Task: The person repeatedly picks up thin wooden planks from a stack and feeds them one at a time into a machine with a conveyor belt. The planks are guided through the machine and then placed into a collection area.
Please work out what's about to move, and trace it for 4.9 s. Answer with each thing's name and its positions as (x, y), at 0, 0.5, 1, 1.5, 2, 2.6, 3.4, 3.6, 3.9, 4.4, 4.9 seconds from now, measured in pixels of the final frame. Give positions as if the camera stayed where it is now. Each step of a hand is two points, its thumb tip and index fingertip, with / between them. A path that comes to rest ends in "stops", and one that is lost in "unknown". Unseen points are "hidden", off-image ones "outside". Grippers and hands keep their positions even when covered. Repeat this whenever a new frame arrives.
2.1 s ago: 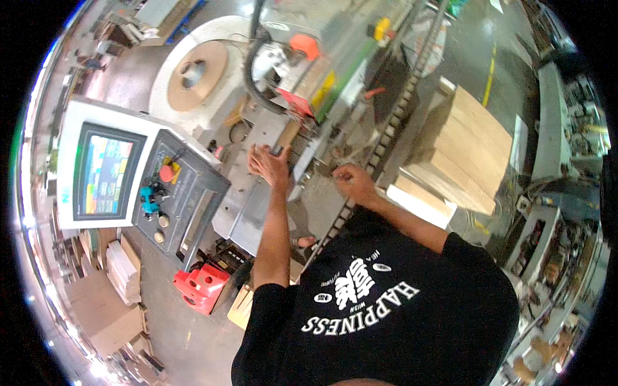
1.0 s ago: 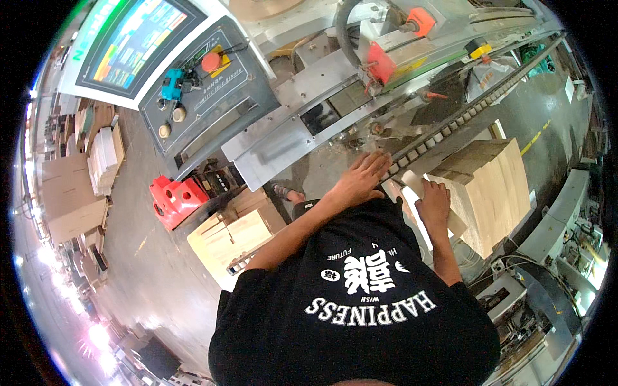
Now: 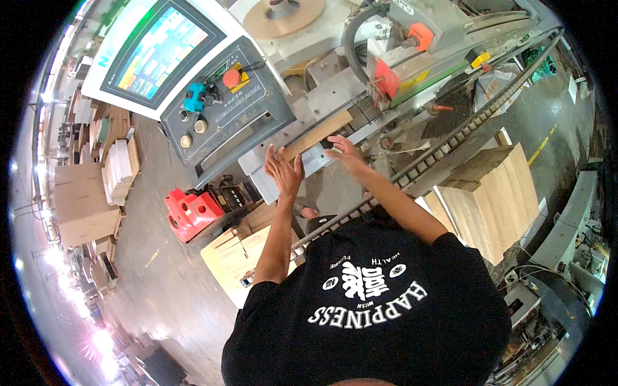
thin wooden plank: (317, 135) (313, 135) (338, 117) (353, 103) hidden hidden hidden hidden hidden hidden hidden
thin wooden plank: hidden hidden hidden hidden (443, 220) (401, 189) (309, 136) (304, 140) (309, 137) (339, 116) (355, 102)
left hand: (299, 157)/(284, 147) (288, 163)/(271, 150) (316, 143)/(304, 124) (343, 115)/(323, 100) (344, 140)/(331, 129) (380, 192)/(387, 165) (298, 154)/(272, 145) (285, 165)/(261, 155) (284, 166)/(256, 156) (318, 140)/(294, 123) (336, 114)/(316, 97)
right hand: (324, 153)/(328, 140) (316, 149)/(315, 133) (349, 121)/(347, 112) (389, 167)/(393, 160) (433, 221)/(440, 210) (390, 194)/(397, 177) (315, 140)/(317, 133) (310, 143)/(311, 134) (318, 144)/(316, 131) (354, 112)/(354, 108) (399, 184)/(405, 175)

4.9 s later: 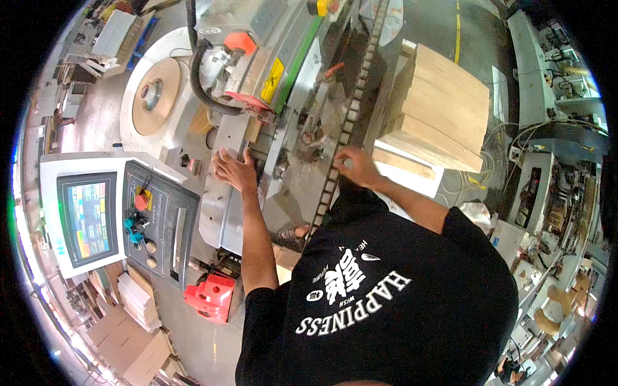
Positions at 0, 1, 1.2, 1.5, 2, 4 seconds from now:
thin wooden plank: hidden (361, 168) (318, 167) (251, 181) (238, 192) hidden
left hand: (246, 150)/(221, 150) (347, 192)/(332, 166) (309, 188)/(294, 174) (255, 209)/(239, 208) (240, 221)/(223, 223) (320, 191)/(305, 175)
right hand: (337, 167)/(337, 156) (358, 177)/(345, 159) (320, 177)/(303, 162) (279, 192)/(275, 170) (242, 206)/(238, 187) (371, 172)/(369, 155)

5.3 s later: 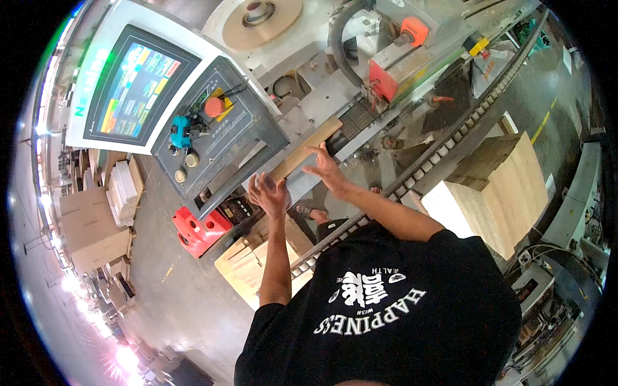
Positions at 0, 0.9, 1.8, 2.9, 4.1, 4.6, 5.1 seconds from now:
thin wooden plank: (305, 150) (339, 113) hidden hidden hidden hidden hidden
narrow stack of wooden planks: (485, 217) (485, 217) (485, 217) (458, 205) (467, 224) stops
thin wooden plank: hidden hidden hidden (443, 196) (480, 234) (475, 208) (317, 156)
left hand: (285, 179)/(264, 173) (330, 126)/(307, 116) (358, 168)/(341, 152) (429, 166)/(429, 165) (473, 249)/(488, 230) (458, 219)/(458, 203) (324, 165)/(311, 151)
right hand: (304, 168)/(305, 146) (346, 151)/(345, 144) (444, 251)/(440, 245) (477, 232)/(468, 223) (450, 248)/(446, 243) (428, 248)/(431, 242) (376, 184)/(371, 175)

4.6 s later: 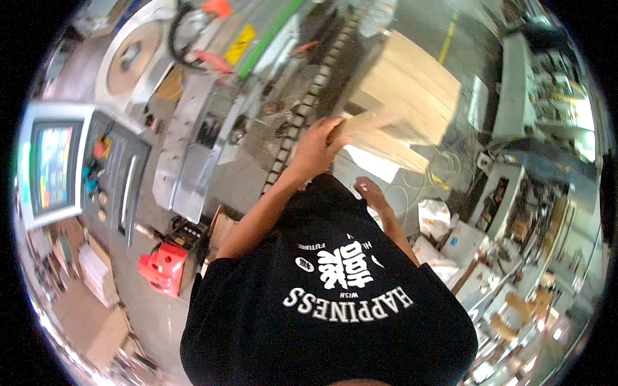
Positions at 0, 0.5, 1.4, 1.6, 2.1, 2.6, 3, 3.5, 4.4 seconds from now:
thin wooden plank: (365, 123) (208, 151) (214, 119) (214, 111) (221, 91) hidden hidden hidden hidden
thin wooden plank: hidden (381, 140) (381, 140) (381, 140) (381, 140) (380, 120) (269, 119) (209, 139) (215, 114)
left hand: (345, 139)/(341, 125) (215, 155)/(200, 149) (209, 158)/(192, 160) (212, 136)/(194, 136) (223, 102)/(204, 99) (253, 139)/(236, 128) (257, 149)/(243, 129) (209, 164)/(196, 160) (210, 147)/(188, 144)
right hand: (355, 186)/(357, 180) (259, 149)/(256, 144) (223, 111)/(216, 108) (233, 92)/(221, 94) (300, 151)/(301, 127) (383, 150)/(387, 127) (262, 136)/(241, 121) (216, 138)/(215, 132) (221, 103)/(219, 100)

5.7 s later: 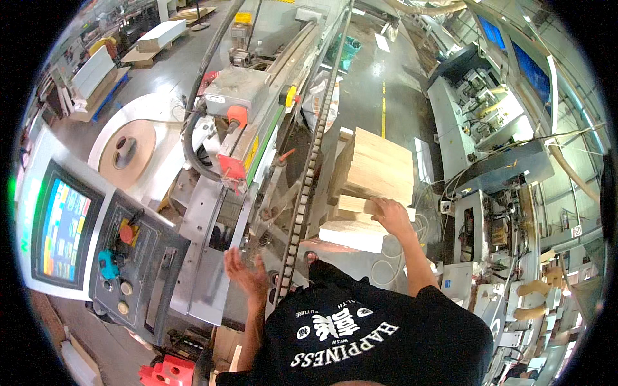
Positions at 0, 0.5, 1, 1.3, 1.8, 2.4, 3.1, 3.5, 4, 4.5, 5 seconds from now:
thin wooden plank: (379, 208) (298, 236) (222, 227) (212, 236) (217, 221) (223, 198) hidden hidden hidden hidden hidden
thin wooden plank: hidden (369, 216) (369, 216) (369, 216) (369, 216) (369, 216) (333, 215) (253, 234) (213, 231) stops
left hand: (261, 256)/(237, 246) (283, 262)/(266, 247) (221, 255)/(205, 252) (212, 266)/(192, 268) (216, 260)/(201, 259) (218, 216)/(205, 219) (313, 253)/(302, 235) (247, 250)/(234, 234) (216, 251)/(203, 248) (214, 276)/(204, 270) (212, 275)/(200, 271)
right hand: (372, 218)/(372, 201) (294, 250)/(280, 237) (240, 245)/(238, 234) (215, 245)/(211, 238) (223, 224)/(219, 219) (292, 238)/(283, 217) (354, 219)/(345, 203) (255, 247)/(240, 233) (223, 251)/(224, 240) (215, 243)/(215, 235) (218, 234)/(215, 230)

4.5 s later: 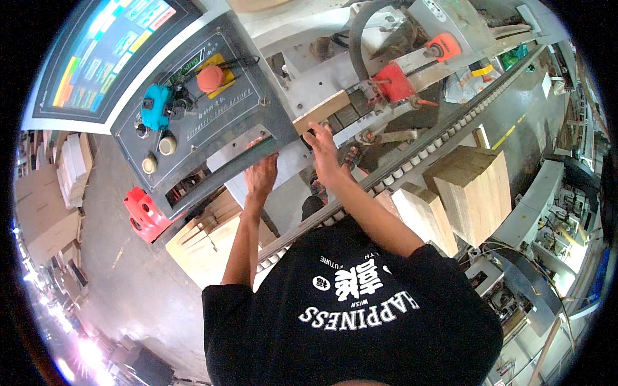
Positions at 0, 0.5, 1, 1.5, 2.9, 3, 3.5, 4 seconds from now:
thin wooden plank: (309, 119) (314, 119) (331, 108) hidden hidden hidden hidden hidden
thin wooden plank: (441, 222) (441, 222) (441, 222) (441, 222) (300, 131) (307, 126) (306, 128) (323, 116)
left hand: (274, 158)/(268, 145) (274, 156)/(264, 144) (316, 128)/(297, 107) (327, 109)/(299, 93) (294, 145)/(272, 134) (292, 145)/(265, 134) (264, 165)/(254, 153) (282, 146)/(271, 139)
right hand: (306, 135)/(309, 123) (317, 130)/(313, 119) (350, 112)/(348, 106) (429, 209)/(445, 184) (309, 146)/(309, 131) (312, 141)/(307, 127) (298, 150)/(303, 129) (352, 131)/(340, 120)

